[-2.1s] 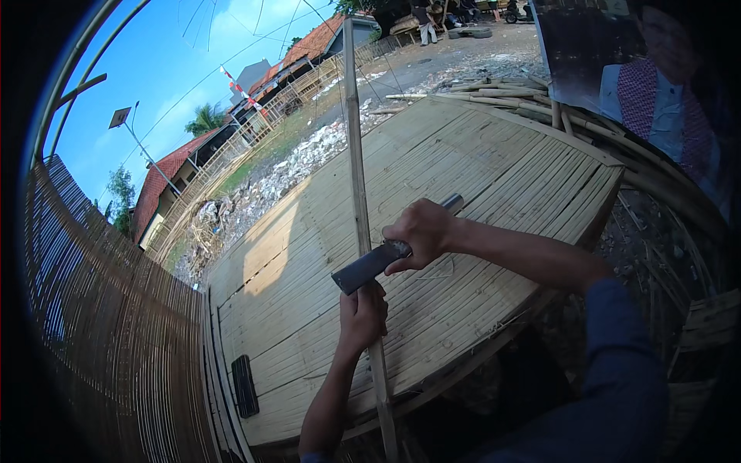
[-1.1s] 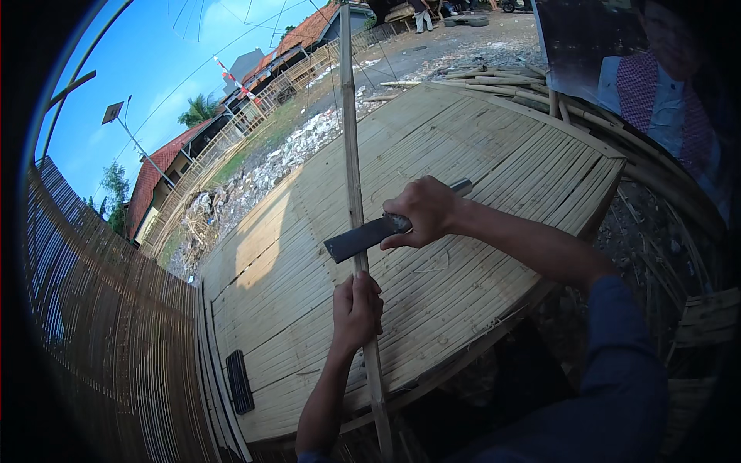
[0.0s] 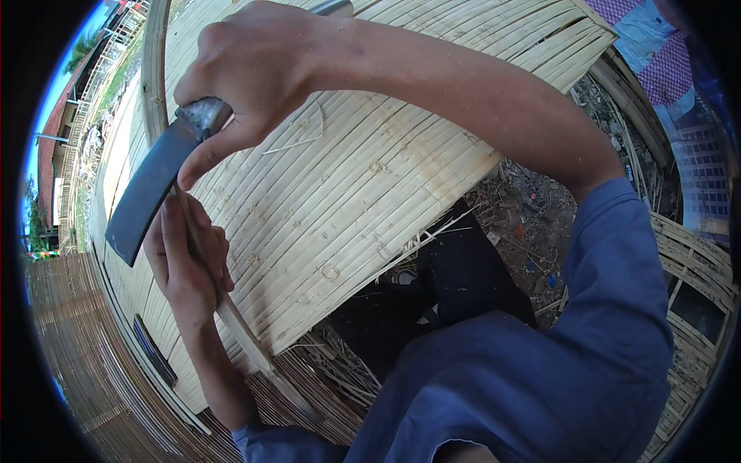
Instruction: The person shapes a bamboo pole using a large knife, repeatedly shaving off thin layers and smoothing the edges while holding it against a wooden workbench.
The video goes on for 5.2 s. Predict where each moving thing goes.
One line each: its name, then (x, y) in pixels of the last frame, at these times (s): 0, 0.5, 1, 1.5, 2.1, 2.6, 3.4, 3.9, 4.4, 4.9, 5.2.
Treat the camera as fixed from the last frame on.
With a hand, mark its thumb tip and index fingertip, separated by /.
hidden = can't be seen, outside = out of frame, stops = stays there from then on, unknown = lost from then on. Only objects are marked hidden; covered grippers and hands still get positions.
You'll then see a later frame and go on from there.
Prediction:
long bamboo strip: (179, 203) (189, 185) (177, 171) (182, 178) (179, 146) (180, 180) (166, 107) (176, 125) (178, 106) (185, 90) (183, 86)
large knife with metal handle: (199, 119) (219, 111) (210, 94) (218, 98) (222, 139) (220, 100) (213, 100) (230, 129) (243, 100) (249, 72) outside
left hand: (160, 193)/(201, 213) (179, 187)/(218, 212) (169, 182)/(205, 206) (175, 186)/(212, 210) (177, 188)/(217, 215) (180, 185)/(211, 208) (178, 163)/(211, 182) (189, 171)/(223, 189) (190, 172)/(231, 195) (191, 171)/(233, 194) (203, 172)/(244, 195)
right hand: (194, 185)/(236, 95) (215, 161)/(252, 88) (205, 151)/(251, 76) (212, 150)/(258, 80) (218, 187)/(251, 102) (204, 149)/(250, 75) (204, 157)/(230, 78) (227, 175)/(247, 94) (234, 147)/(259, 64) (235, 118)/(263, 38) (200, 35)/outside

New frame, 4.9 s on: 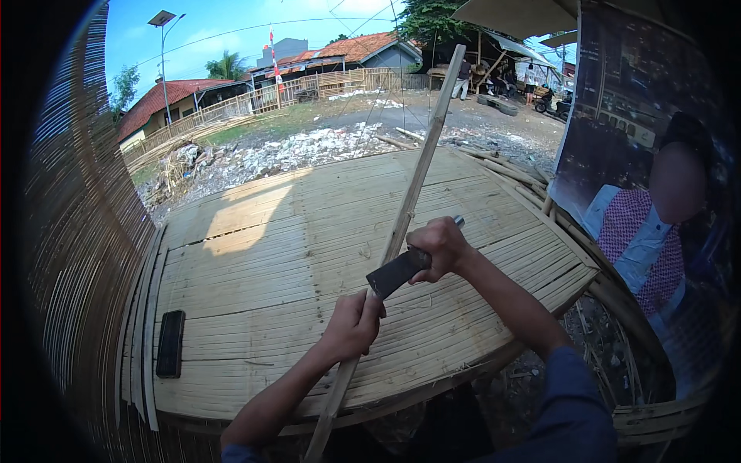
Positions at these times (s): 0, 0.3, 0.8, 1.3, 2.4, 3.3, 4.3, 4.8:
long bamboo strip: (393, 247) (393, 244) (392, 236) (401, 240) (405, 239) (417, 236) (367, 232) (339, 236)
large knife with metal handle: (416, 259) (428, 211) (434, 209) (439, 191) (452, 177) (457, 186) (426, 234) (390, 258)
left hand: (375, 283)/(377, 308) (381, 288)/(383, 312) (380, 290)/(379, 314) (386, 291)/(387, 316) (390, 304)/(387, 324) (389, 309)/(386, 329) (358, 276)/(362, 301) (330, 257)/(346, 281)
right hand: (404, 276)/(425, 246) (409, 226)/(433, 214) (417, 215)/(436, 215) (429, 198)/(440, 207) (439, 204)/(447, 198) (446, 188)/(453, 194) (417, 250)/(437, 228) (382, 274)/(402, 240)

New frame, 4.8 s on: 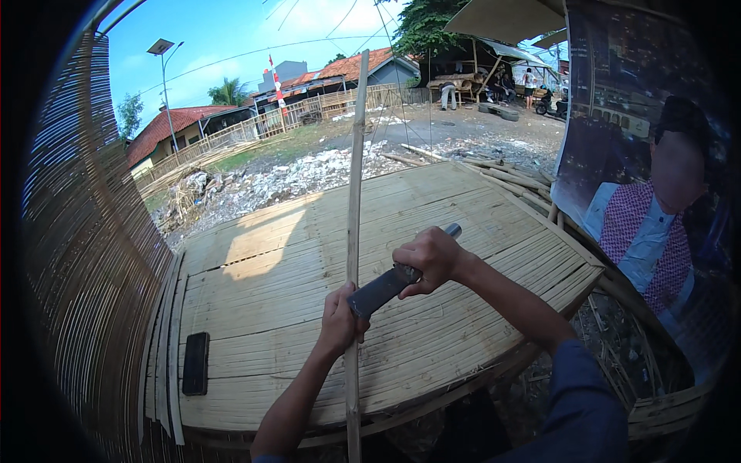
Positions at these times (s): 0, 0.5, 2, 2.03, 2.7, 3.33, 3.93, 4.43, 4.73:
long bamboo strip: (353, 257) (392, 247) (302, 256) (301, 257) (333, 284) (350, 268) (353, 271) (365, 276) (367, 287)
large knife with metal handle: (402, 274) (411, 234) (387, 262) (388, 262) (388, 251) (378, 276) (395, 276) (396, 253) (390, 266)
left hand: (347, 277)/(362, 298) (382, 297)/(394, 300) (300, 251)/(309, 269) (301, 252)/(310, 270) (324, 272)/(336, 294) (349, 283)/(355, 299) (348, 283)/(361, 302) (363, 288)/(368, 307) (367, 291)/(371, 307)
right hand: (396, 290)/(412, 256) (392, 255)/(400, 231) (374, 277)/(393, 254) (374, 278)/(394, 254) (375, 264)/(393, 244) (368, 293)/(383, 268) (383, 291)/(397, 265) (383, 280)/(401, 256) (377, 280)/(397, 258)

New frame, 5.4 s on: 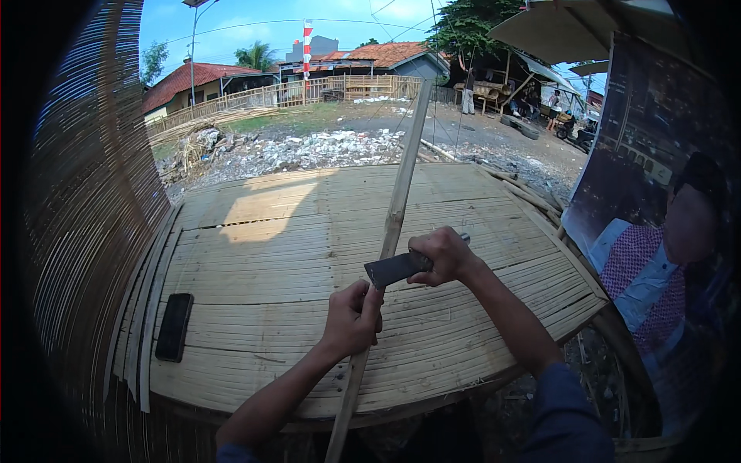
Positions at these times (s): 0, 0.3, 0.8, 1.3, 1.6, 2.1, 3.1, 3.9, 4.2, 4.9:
long bamboo strip: (387, 252) (368, 274) (350, 260) (376, 270) (371, 282) (375, 284) (376, 275) (376, 276) (372, 284) (359, 296)
large knife with metal handle: (418, 262) (422, 253) (433, 231) (418, 244) (400, 265) (409, 261) (412, 254) (406, 251) (398, 268) (384, 279)
left hand: (383, 284)/(380, 304) (371, 275)/(371, 293) (347, 259)/(357, 274) (366, 263)/(385, 275) (373, 275)/(384, 277) (384, 285)/(387, 282) (376, 277)/(387, 291) (371, 280)/(377, 301) (368, 277)/(377, 302) (356, 270)/(370, 293)
right hand: (405, 281)/(425, 253) (408, 268)/(426, 248) (418, 238)/(442, 236) (404, 254)/(427, 242) (385, 279)/(411, 263) (389, 279)/(410, 260) (394, 267)/(420, 257) (392, 255)/(419, 249) (386, 285)/(412, 264) (381, 286)/(383, 272)

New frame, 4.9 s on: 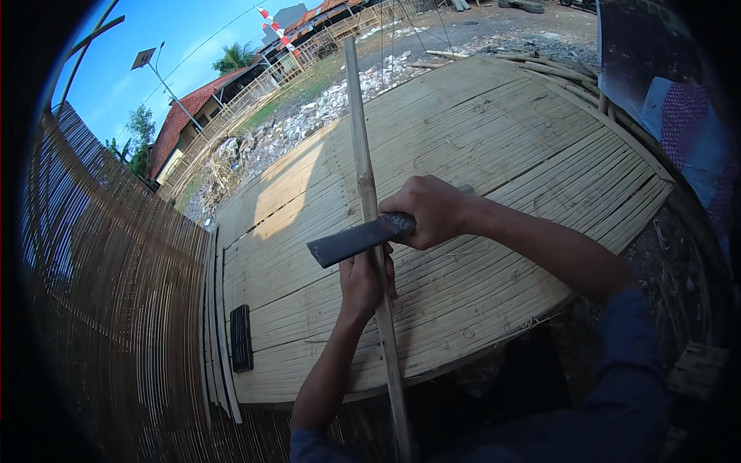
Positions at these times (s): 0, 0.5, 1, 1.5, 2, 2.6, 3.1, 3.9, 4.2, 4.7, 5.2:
long bamboo strip: (376, 252) (358, 277) (336, 265) (358, 250) (389, 240) (415, 217) (412, 217) (377, 227) (371, 222) (375, 231) (372, 224)
large knife with metal handle: (396, 225) (393, 232) (419, 153) (407, 183) (398, 197) (441, 113) (450, 111) (409, 236) (405, 225) (400, 249) (405, 232)
left hand: (362, 227)/(389, 244) (340, 219)/(360, 240) (317, 213)/(336, 236) (340, 221)/(362, 238) (377, 230)/(402, 250) (420, 259)/(432, 263) (397, 235)/(430, 254) (363, 226)/(394, 260) (360, 224)/(390, 253) (361, 226)/(394, 261) (354, 231)/(391, 264)
right hand: (395, 233)/(392, 217) (396, 236)/(396, 226) (405, 168)/(419, 155) (390, 197)/(409, 174) (381, 215)/(412, 202) (409, 113)/(422, 122) (422, 107)/(436, 123) (400, 261)/(411, 223) (391, 255)/(411, 215) (389, 272)/(411, 230) (389, 260)/(416, 221)

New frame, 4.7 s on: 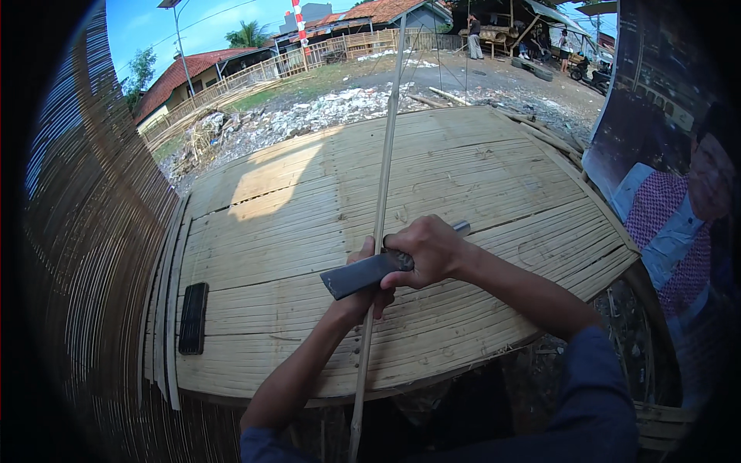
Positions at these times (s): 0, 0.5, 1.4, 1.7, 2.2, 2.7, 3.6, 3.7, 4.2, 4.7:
long bamboo strip: (379, 237) (376, 229) (370, 221) (367, 225) (375, 216) (381, 210) (373, 227) (369, 227) (377, 222) (378, 222)
large knife with metal handle: (397, 260) (405, 245) (399, 247) (399, 244) (408, 231) (410, 224) (403, 246) stops
left hand: (366, 229)/(389, 270) (357, 232)/(384, 272) (357, 234)/(372, 263) (360, 237)/(373, 264) (363, 238)/(377, 267) (361, 235)/(377, 273) (351, 240)/(383, 279) (349, 237)/(381, 275) (358, 240)/(377, 281) (359, 242)/(373, 281)
right hand: (384, 278)/(408, 245) (387, 267)/(415, 238) (385, 271)/(416, 239) (386, 260)/(416, 233) (393, 250)/(421, 226) (393, 251)/(421, 223) (387, 276)/(417, 236) stops

